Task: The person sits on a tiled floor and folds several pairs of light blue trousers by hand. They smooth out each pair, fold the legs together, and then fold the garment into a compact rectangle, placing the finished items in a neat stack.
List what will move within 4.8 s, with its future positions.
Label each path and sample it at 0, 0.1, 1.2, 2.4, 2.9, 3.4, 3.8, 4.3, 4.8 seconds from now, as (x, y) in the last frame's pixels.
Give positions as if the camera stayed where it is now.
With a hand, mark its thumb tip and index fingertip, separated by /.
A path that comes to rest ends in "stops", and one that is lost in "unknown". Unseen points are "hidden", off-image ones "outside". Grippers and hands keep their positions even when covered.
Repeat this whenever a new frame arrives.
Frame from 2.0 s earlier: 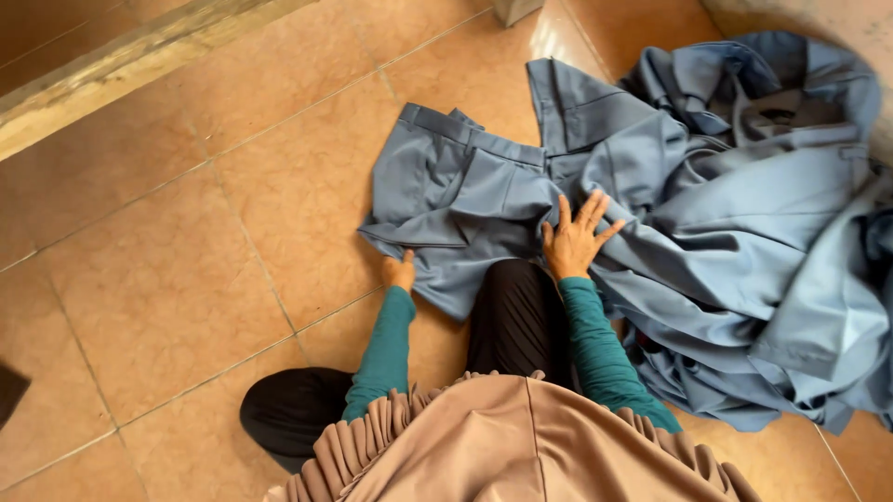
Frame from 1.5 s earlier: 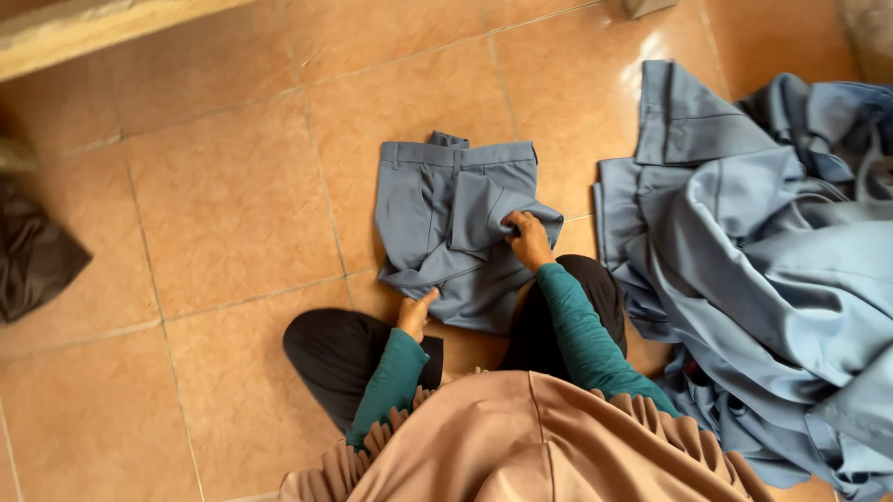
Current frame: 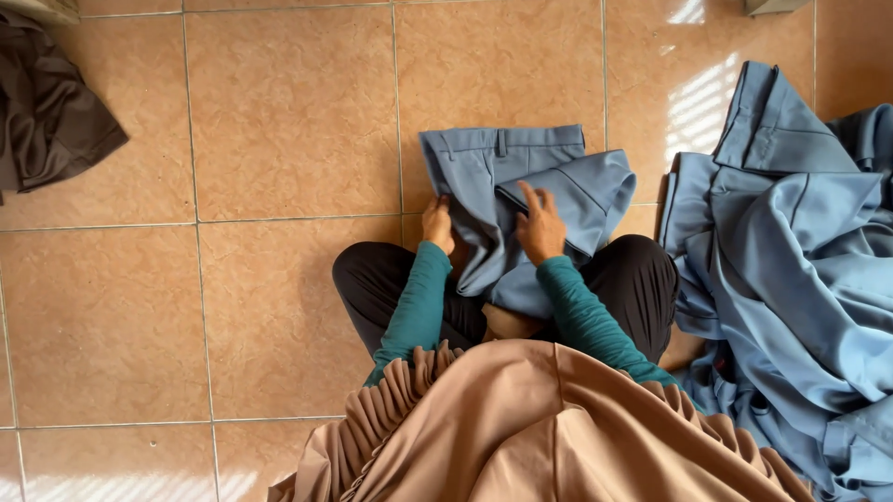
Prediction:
light blue trousers: (519, 209) (514, 211) (408, 177) (496, 207) (488, 185) (435, 178) (444, 178) (494, 174) (416, 170)
left hand: (445, 191)/(441, 190) (428, 184)/(426, 191) (365, 183)/(358, 162) (483, 162)/(478, 143) (351, 116)/(338, 112) (472, 206)/(458, 178) (478, 215)/(475, 188) (566, 212)/(570, 197) (446, 201)/(430, 199)
right hand: (519, 217)/(520, 182) (524, 222)/(534, 183) (549, 206)/(540, 170) (718, 225)/(729, 247) (637, 222)/(644, 222) (606, 179)/(634, 172) (628, 197)/(641, 189) (717, 170)/(754, 133) (549, 200)/(553, 183)

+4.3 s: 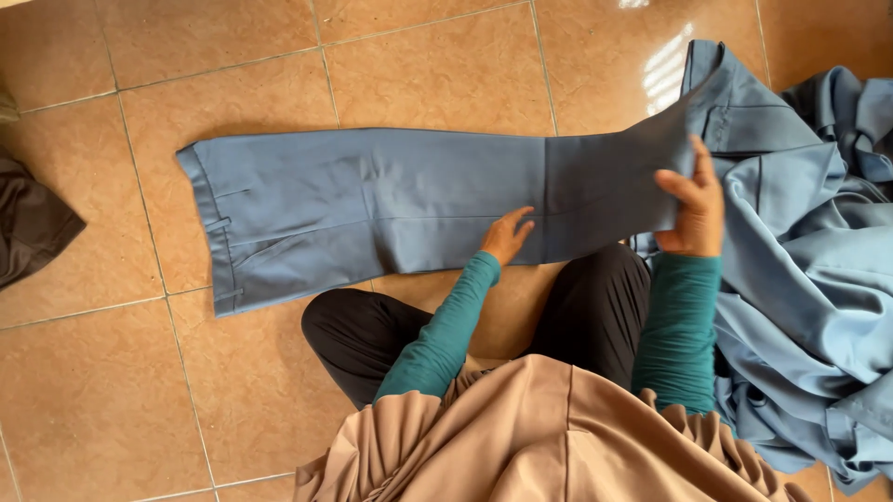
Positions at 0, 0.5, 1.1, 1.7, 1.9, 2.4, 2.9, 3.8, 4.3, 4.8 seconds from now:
light blue trousers: (446, 202) (376, 204) (376, 202) (491, 198) (461, 194) (443, 193) (427, 194) (424, 202) (435, 198) (396, 267)
left hand: (531, 222)/(533, 206) (412, 228)/(398, 228) (398, 249)/(379, 220) (524, 260)/(523, 227) (499, 238)/(501, 228) (392, 228)/(379, 218) (364, 229)/(335, 224) (340, 241)/(336, 239) (397, 248)/(380, 250) (406, 291)/(392, 284)
right hand: (654, 177)/(684, 133) (512, 213)/(513, 195) (533, 213)/(542, 211) (617, 196)/(642, 192) (534, 181)/(548, 168) (492, 248)/(491, 228) (488, 266)/(484, 246) (508, 262)/(505, 238) (492, 293)/(491, 239) (493, 290)/(480, 280)

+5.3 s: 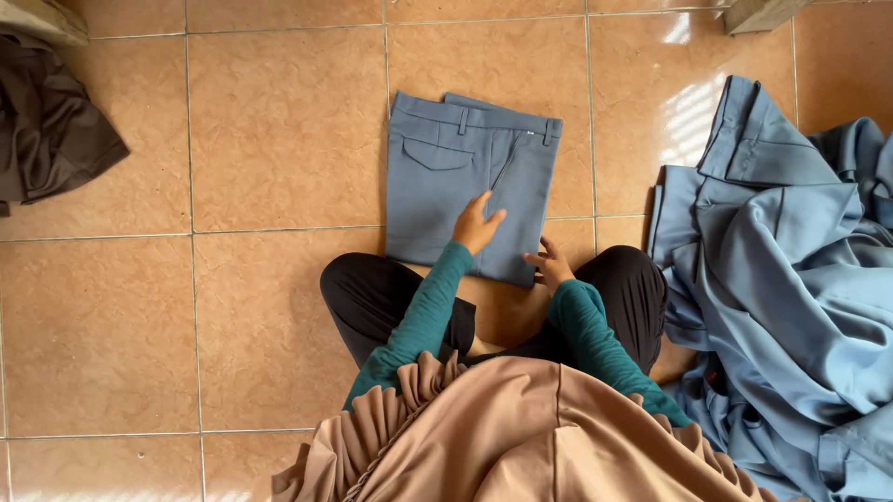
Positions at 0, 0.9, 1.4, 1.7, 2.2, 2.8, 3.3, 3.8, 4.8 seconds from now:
light blue trousers: (470, 185) (486, 207) (504, 179) (505, 189) (519, 192) (475, 188) (247, 261) (270, 312) (258, 302)
left hand: (506, 210)/(491, 192) (424, 173)/(397, 175) (447, 135)/(425, 117) (449, 165)/(420, 155) (461, 186)/(436, 179) (426, 177)/(408, 182) (195, 264)/(187, 268) (260, 304)/(235, 301) (377, 191)/(352, 183)
right hand: (521, 254)/(539, 235) (549, 156)/(568, 144) (573, 151)/(582, 156) (593, 156)/(593, 159) (570, 193)/(589, 190) (501, 203)/(515, 193) (295, 270)/(314, 239) (325, 317)/(320, 297) (411, 211)/(425, 183)

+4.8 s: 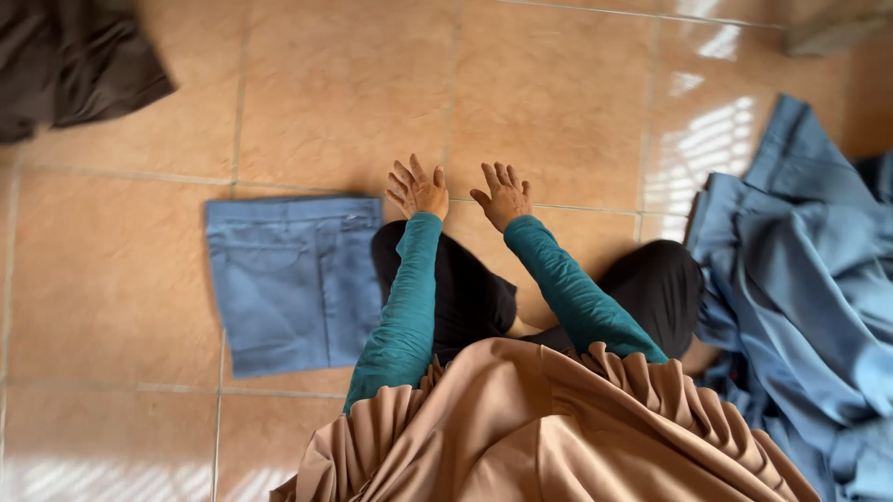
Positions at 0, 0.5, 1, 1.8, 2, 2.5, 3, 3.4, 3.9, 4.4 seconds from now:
light blue trousers: hidden hidden hidden outside outside outside (849, 367) (868, 386) (832, 389) (827, 417)
crumpled light blue trousers: hidden hidden (858, 341) (883, 357) (838, 343) (865, 340) outside outside stops
left hand: (437, 166)/(410, 156) (648, 217)/(636, 194) (750, 306)/(753, 281) (797, 308)/(792, 297) (765, 294)/(757, 285) (747, 329)/(722, 319) (801, 293)/(817, 257) (773, 359)/(791, 338) (801, 293)/(813, 302) (874, 399)/(882, 400)
right hand: (469, 190)/(484, 164) (684, 235)/(701, 228) (827, 379)/(845, 372) (802, 343)/(816, 330) outside (869, 352)/(883, 351) outside outside (814, 435)/(841, 403) (804, 410)/(819, 379)

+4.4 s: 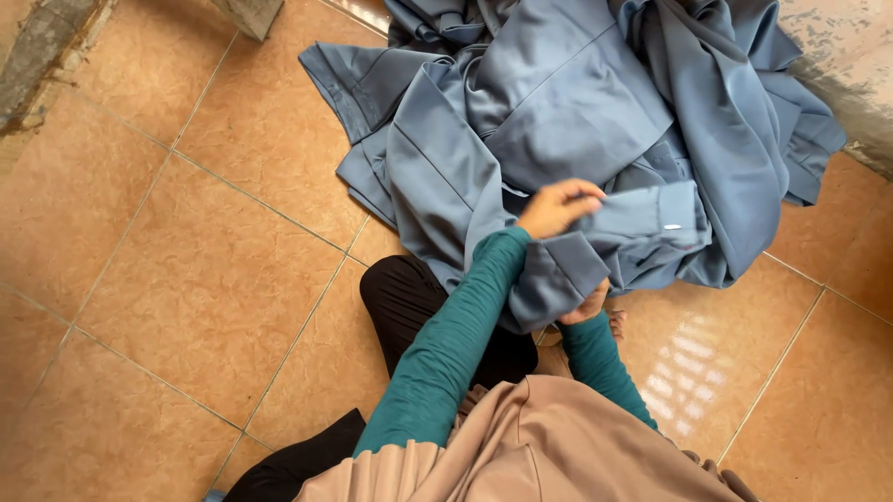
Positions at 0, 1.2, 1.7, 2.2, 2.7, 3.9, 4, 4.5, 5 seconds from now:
light blue trousers: (600, 244) (356, 212) (207, 308) (203, 349) (210, 347) (174, 404) (166, 409) (181, 401) (168, 410)
left hand: (596, 205)/(602, 196) (288, 231)/(301, 225) (199, 362)/(214, 345) (175, 494)/(210, 477) (213, 409)/(220, 401) (213, 403)/(231, 411) (196, 411)/(217, 417) (246, 387)/(272, 393) (204, 395)/(220, 389)
right hand: (581, 262)/(567, 221) (375, 172)/(382, 163) (219, 360)/(200, 361) (319, 311)/(276, 289) (340, 261)/(331, 247) (318, 263)/(290, 221) (308, 223)/(285, 194) (282, 301)/(287, 277) (304, 246)/(307, 238)

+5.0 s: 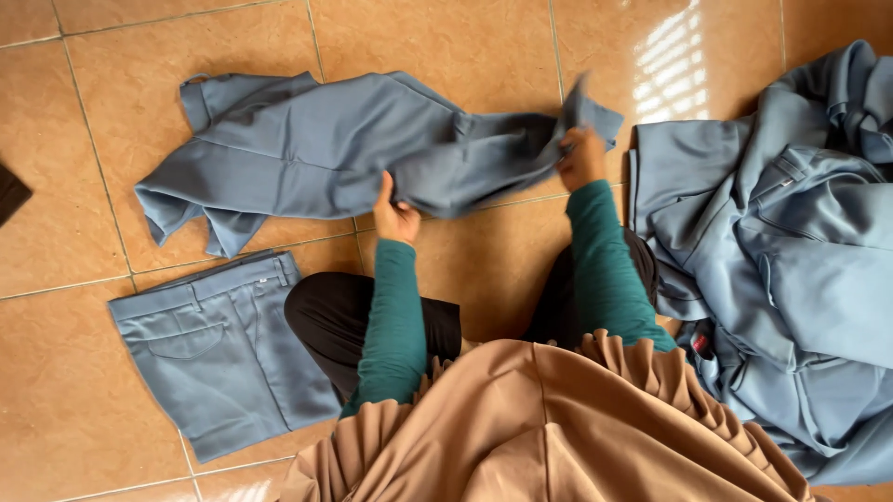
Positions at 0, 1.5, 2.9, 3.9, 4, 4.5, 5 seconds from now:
light blue trousers: (370, 153) (395, 145) (397, 149) (425, 151) (425, 148) (528, 164) (421, 166)
left hand: (386, 168)/(391, 174) (368, 144)/(354, 123) (435, 187)/(437, 179) (488, 87)/(480, 81) (494, 111)/(484, 86) (564, 242)/(524, 192) (455, 181)/(469, 177)
right hand: (565, 140)/(572, 136) (589, 117)/(605, 73) (614, 167)/(633, 155) (671, 162)/(667, 167) (688, 152)/(681, 156) outside/(864, 98) (490, 161)/(500, 130)

